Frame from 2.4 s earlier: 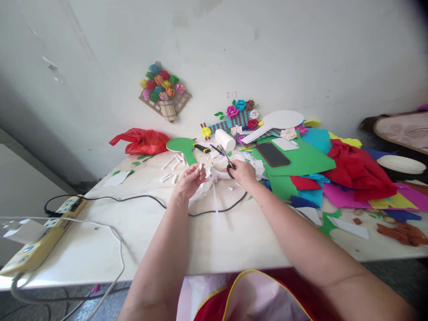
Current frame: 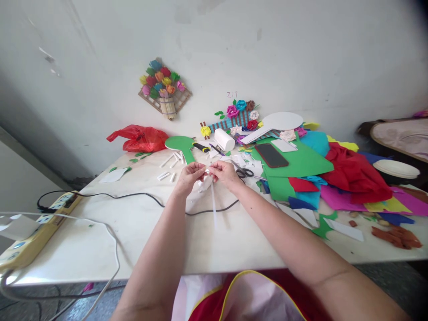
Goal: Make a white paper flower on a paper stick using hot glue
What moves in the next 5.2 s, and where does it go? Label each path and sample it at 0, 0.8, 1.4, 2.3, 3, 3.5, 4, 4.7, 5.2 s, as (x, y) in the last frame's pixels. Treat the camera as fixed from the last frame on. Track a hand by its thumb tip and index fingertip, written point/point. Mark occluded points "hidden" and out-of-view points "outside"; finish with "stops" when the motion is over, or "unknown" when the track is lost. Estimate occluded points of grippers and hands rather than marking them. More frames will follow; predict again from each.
jagged white paper piece: (203, 184) (231, 149) (268, 156) stops
small rolled white paper stick: (207, 169) (191, 164) (198, 168) (208, 170) (184, 165) (169, 175) stops
thin wooden toothpick: hidden (196, 162) (202, 165) (212, 168) (217, 161) (217, 163) (207, 170) (208, 168) (213, 170)
left hand: (206, 169)/(204, 168) (193, 163)/(190, 165) (200, 166)/(196, 165) (206, 169)/(205, 171) (185, 164)/(183, 166) (180, 165)/(179, 168) (206, 166)/(209, 171) (209, 168)/(213, 170) (212, 170)/(216, 172)
right hand: (208, 169)/(210, 170) (239, 146)/(238, 147) (238, 151)/(236, 157) (211, 168)/(213, 170) (220, 161)/(222, 168) (218, 165)/(220, 171) (212, 170)/(209, 169) (215, 170)/(212, 171) (219, 167)/(216, 167)

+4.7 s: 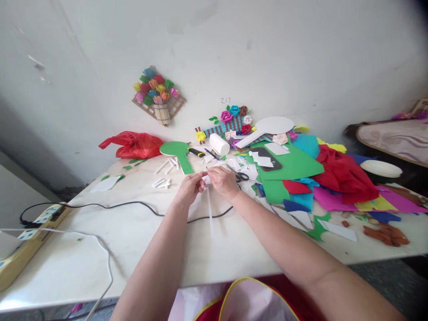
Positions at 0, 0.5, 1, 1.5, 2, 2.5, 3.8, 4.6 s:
left hand: (204, 173)/(208, 175) (207, 176)/(212, 177) (205, 175)/(204, 181) (203, 172)/(207, 177) (203, 173)/(207, 177) (206, 174)/(211, 179) (201, 172)/(203, 176) (166, 177)/(167, 178)
right hand: (211, 175)/(207, 176) (215, 172)/(212, 172) (215, 167)/(216, 172) (209, 174)/(206, 175) (210, 177)/(207, 177) (213, 175)/(212, 177) (208, 174)/(213, 181) (180, 176)/(189, 166)

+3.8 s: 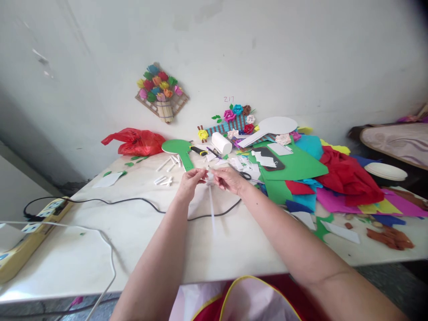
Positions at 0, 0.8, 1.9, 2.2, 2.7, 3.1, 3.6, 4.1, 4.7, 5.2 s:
thin wooden toothpick: (208, 170) hidden hidden hidden hidden (199, 173) (212, 169) (203, 173) (202, 178) (202, 179)
green paddle-shaped cutout: (180, 150) (180, 150) (179, 140) (173, 139) (155, 149) (169, 143) (183, 138) (180, 146) (190, 152) (189, 152)
left hand: (204, 170)/(206, 174) (168, 174)/(169, 175) (169, 172)/(171, 172) (174, 169)/(177, 169) (171, 166)/(181, 165) (177, 166)/(185, 165) (191, 167)/(193, 167) (198, 171)/(196, 167) (195, 171)/(196, 171) (199, 171)/(197, 172)
right hand: (211, 172)/(216, 179) (182, 174)/(191, 165) (187, 155)/(191, 153) (187, 157)/(189, 156) (189, 181)/(191, 166) (199, 177)/(201, 171) (214, 173)/(214, 170) (209, 181)/(203, 173) (208, 184)/(201, 179) (208, 185)/(201, 180)

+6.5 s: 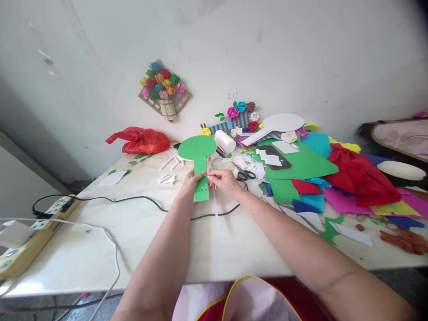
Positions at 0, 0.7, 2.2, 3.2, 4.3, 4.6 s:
green paddle-shaped cutout: (198, 155) (200, 158) (182, 156) (190, 158) stops
white hot glue gun: (213, 183) (213, 183) (226, 159) (222, 164) stops
left hand: (207, 173)/(204, 167) (210, 177)/(206, 177) (199, 170)/(197, 172) (200, 169)/(199, 172) (197, 166)/(198, 173) (197, 166)/(198, 173)
right hand: (208, 177)/(205, 179) (210, 174)/(208, 174) (227, 169)/(229, 170) (221, 175)/(224, 174) (221, 175)/(220, 168) (220, 175)/(219, 167)

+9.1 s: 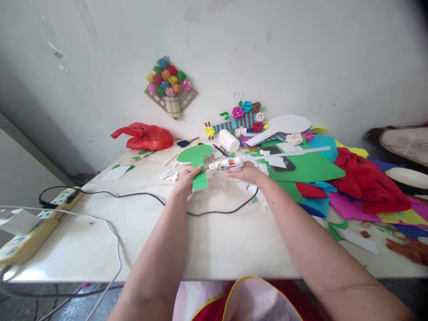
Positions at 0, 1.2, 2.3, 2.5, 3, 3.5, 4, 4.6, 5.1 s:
green paddle-shaped cutout: (196, 158) (196, 157) (196, 156) (195, 155) (194, 155) (194, 154) (193, 151) stops
right hand: (225, 175)/(223, 165) (229, 180)/(225, 171) (228, 178)/(224, 169) (229, 180)/(225, 171) (229, 180)/(225, 171) (229, 181)/(225, 173) (232, 173)/(236, 171) (227, 176)/(233, 174) (223, 179)/(227, 175)

